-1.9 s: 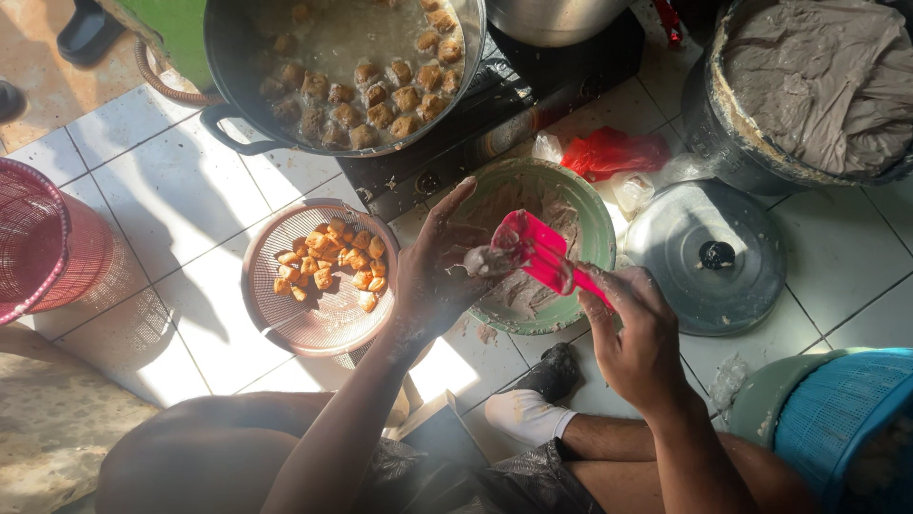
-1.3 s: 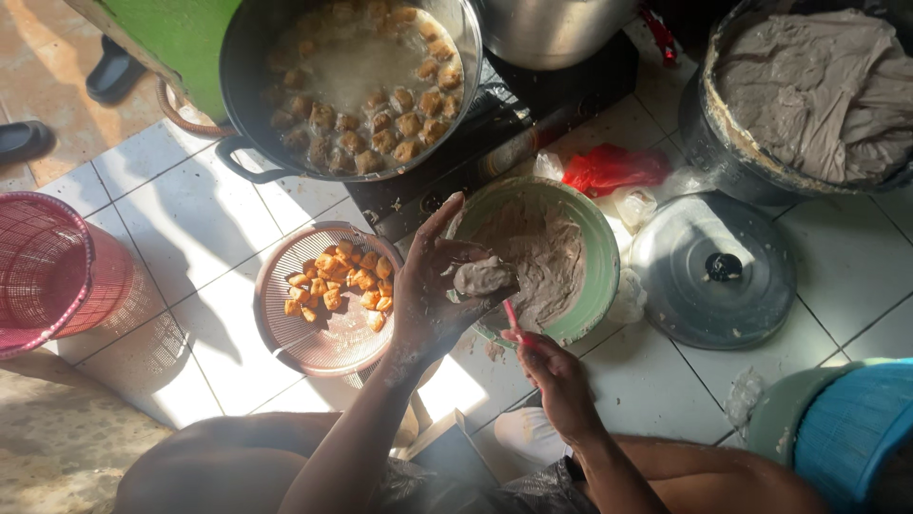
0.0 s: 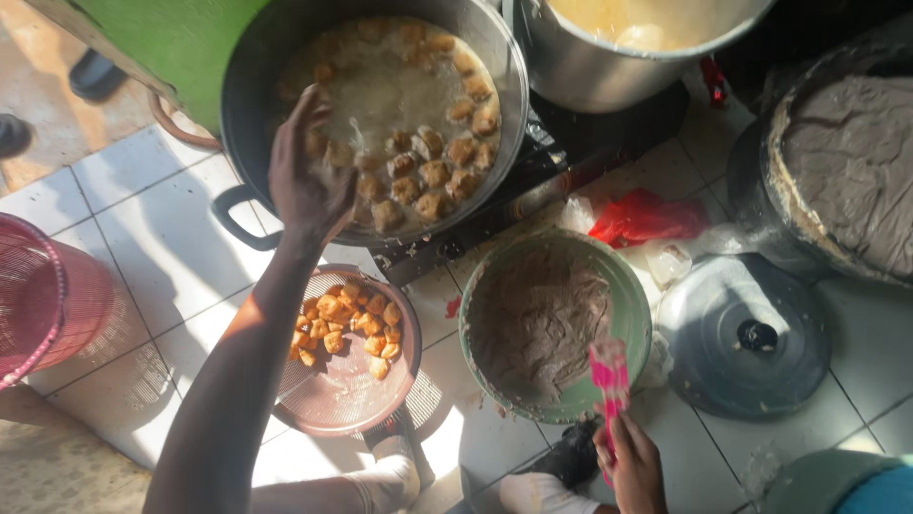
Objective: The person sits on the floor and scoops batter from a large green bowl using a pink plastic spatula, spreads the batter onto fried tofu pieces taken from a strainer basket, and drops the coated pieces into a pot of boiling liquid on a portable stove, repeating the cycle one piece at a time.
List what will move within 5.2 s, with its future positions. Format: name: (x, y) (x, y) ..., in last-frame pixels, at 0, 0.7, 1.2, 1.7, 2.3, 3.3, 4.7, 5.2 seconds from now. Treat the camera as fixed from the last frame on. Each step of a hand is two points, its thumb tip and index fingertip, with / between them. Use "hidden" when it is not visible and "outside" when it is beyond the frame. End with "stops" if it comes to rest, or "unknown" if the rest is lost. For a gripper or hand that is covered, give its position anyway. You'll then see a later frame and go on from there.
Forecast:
pink plastic spatula: (612, 390) (514, 335) (513, 295) (522, 315) (541, 292) (607, 367) (626, 418) (659, 417)
fried tofu piece: hidden hidden hidden hidden hidden (560, 399) (581, 387) (580, 375)
left hand: (343, 172)/(310, 98) (390, 363)/(360, 342) (357, 360)/(326, 339) (361, 349)/(346, 336) (365, 332)/(370, 336) (562, 408)/(559, 392) (587, 421)/(581, 366) (591, 407)/(574, 356)
right hand: (614, 418)/(596, 404) (512, 336)/(504, 336) (510, 297)/(501, 295) (518, 313)/(511, 314) (538, 302)/(530, 299) (574, 396)/(586, 389) (640, 448)/(627, 426) (670, 455)/(659, 429)

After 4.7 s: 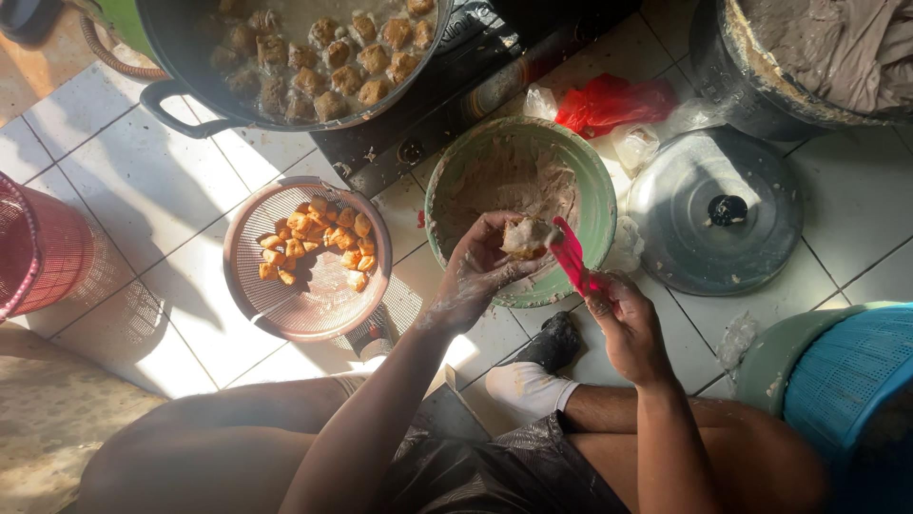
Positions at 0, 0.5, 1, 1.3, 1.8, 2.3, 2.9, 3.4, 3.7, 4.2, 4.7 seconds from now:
pink plastic spatula: (576, 270) (598, 251) (555, 253) (567, 251) (547, 249) (537, 270) (574, 264) (537, 278) (583, 306) (585, 291) (494, 235)
fried tofu piece: (525, 237) (518, 218) (500, 209) (505, 218) (500, 216) (482, 203) (484, 223) (463, 193) (364, 103) hidden hidden
left hand: (531, 266)/(525, 219) (529, 245)/(511, 202) (509, 228)/(489, 193) (513, 244)/(492, 202) (513, 244)/(495, 202) (497, 224)/(473, 187) (497, 251)/(476, 204) (482, 221)/(454, 176) (383, 122)/(364, 87) (336, 12)/outside (352, 255)/(364, 230)
right hand: (589, 294)/(579, 279) (608, 283)/(600, 263) (568, 280)/(539, 279) (581, 269)/(580, 245) (566, 291)/(546, 274) (554, 290)/(514, 292) (593, 285)/(591, 259) (546, 305)/(528, 295) (587, 321)/(571, 313) (580, 306)/(570, 300) (491, 241)/(487, 241)

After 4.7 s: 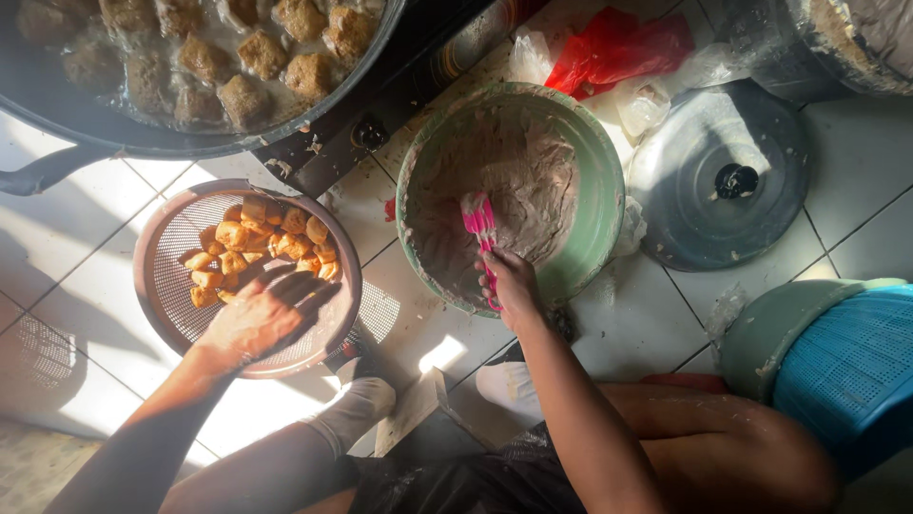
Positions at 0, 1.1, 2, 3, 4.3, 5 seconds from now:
pink plastic spatula: (484, 238) (467, 192) (530, 225) (609, 303) (629, 344) (609, 375)
fried tofu piece: hidden hidden hidden (543, 341) (590, 350) (544, 343)
left hand: (313, 295)/(324, 267) (265, 310)/(282, 272) (254, 261)/(219, 255) (564, 338)/(563, 337) (591, 407)/(582, 307) (538, 350)/(552, 326)
right hand: (481, 247)/(475, 245) (460, 196)/(458, 191) (535, 232)/(525, 238) (575, 350)/(586, 328) (640, 367)/(630, 339) (627, 410)/(625, 377)

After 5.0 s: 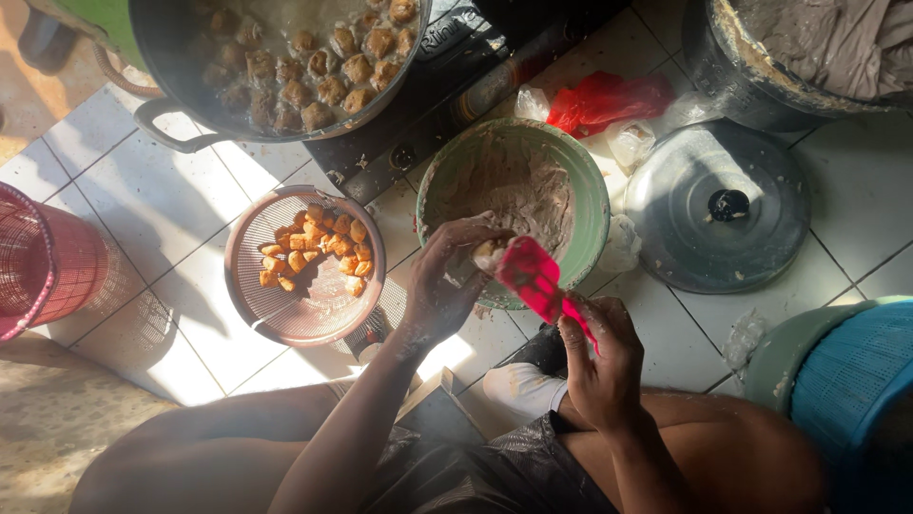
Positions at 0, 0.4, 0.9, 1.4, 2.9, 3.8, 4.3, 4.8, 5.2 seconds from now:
pink plastic spatula: (551, 296) (547, 291) (527, 280) (588, 287) (491, 208) (549, 215) (571, 276) (559, 288) (585, 285)
fried tofu piece: (491, 256) (489, 255) (488, 232) (325, 94) hidden hidden hidden hidden hidden
left hand: (491, 270)/(491, 233) (505, 282)/(484, 234) (514, 256)/(479, 213) (345, 110)/(321, 57) (320, 272)/(310, 248) (315, 266)/(291, 239) (313, 233)/(296, 232) (534, 319)/(517, 314) (533, 310)/(531, 320)
right hand: (564, 323)/(565, 299) (564, 315)/(562, 292) (537, 316)/(521, 298) (592, 309)/(575, 300) (486, 205)/(484, 202) (545, 227)/(545, 222) (572, 292)/(566, 288) (530, 325)/(540, 304) (558, 313)/(564, 307)

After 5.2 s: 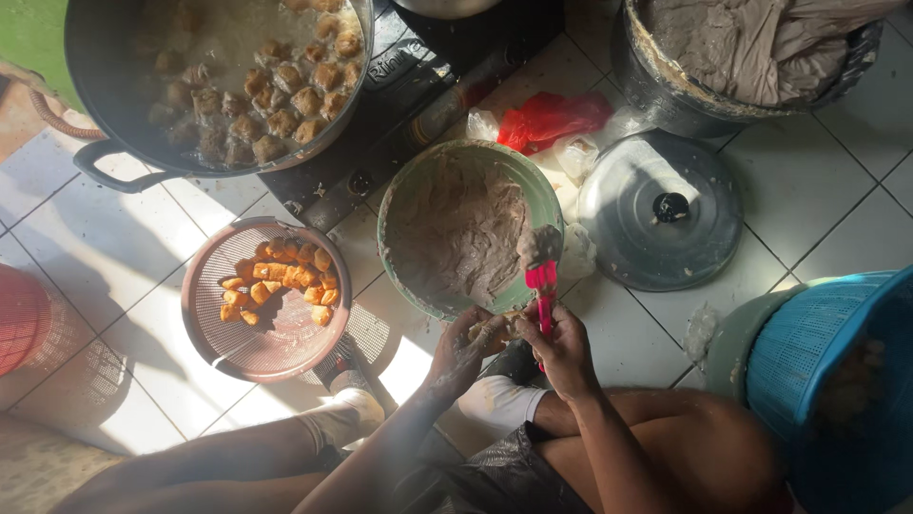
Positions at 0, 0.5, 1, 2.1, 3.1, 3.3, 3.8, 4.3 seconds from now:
pink plastic spatula: (544, 293) (525, 302) (543, 295) (519, 298) (539, 294) (535, 301) (536, 291) (496, 263)
fried tofu piece: (499, 327) (473, 279) (478, 285) (457, 270) (401, 260) (345, 198) hidden hidden
left hand: (496, 321)/(496, 331) (475, 286)/(460, 264) (463, 334)/(472, 262) (461, 296)/(446, 260) (422, 269)/(406, 235) (361, 213)/(341, 172) (239, 66)/outside (295, 273)/(298, 242)
right hand: (521, 322)/(526, 315) (528, 317)/(508, 310) (550, 312)/(549, 296) (536, 319)/(527, 305) (542, 315)/(528, 308) (537, 317)/(524, 310) (539, 308)/(527, 306) (491, 260)/(487, 257)

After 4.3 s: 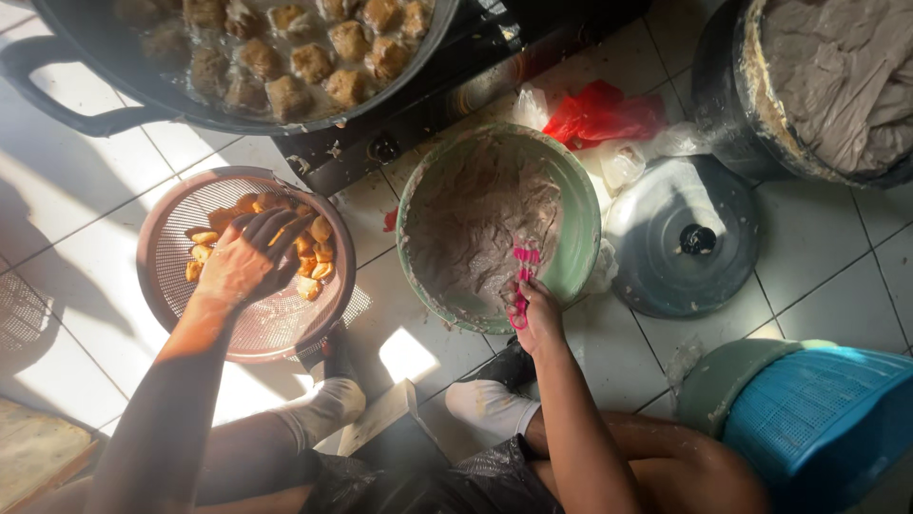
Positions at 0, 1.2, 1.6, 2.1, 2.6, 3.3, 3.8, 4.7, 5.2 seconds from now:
pink plastic spatula: (524, 276) (528, 232) (571, 277) (601, 320) (597, 318) (582, 334) (594, 335) (574, 350) (587, 311)
fried tofu piece: hidden hidden (447, 279) (539, 347) (540, 332) (558, 307) (556, 325) (521, 318) (451, 289)
left hand: (294, 251)/(304, 215) (254, 271)/(253, 258) (461, 287)/(451, 252) (543, 340)/(548, 337) (545, 333)/(543, 325) (545, 333)/(548, 295) (545, 380)/(546, 301) (530, 337)/(530, 293) (465, 309)/(457, 261)
right hand: (519, 272)/(514, 267) (523, 235)/(518, 231) (550, 307)/(559, 299) (567, 348)/(581, 328) (565, 346)/(577, 331) (589, 358)/(579, 337) (600, 360)/(592, 339) (589, 373)/(592, 352) (588, 342)/(571, 326)

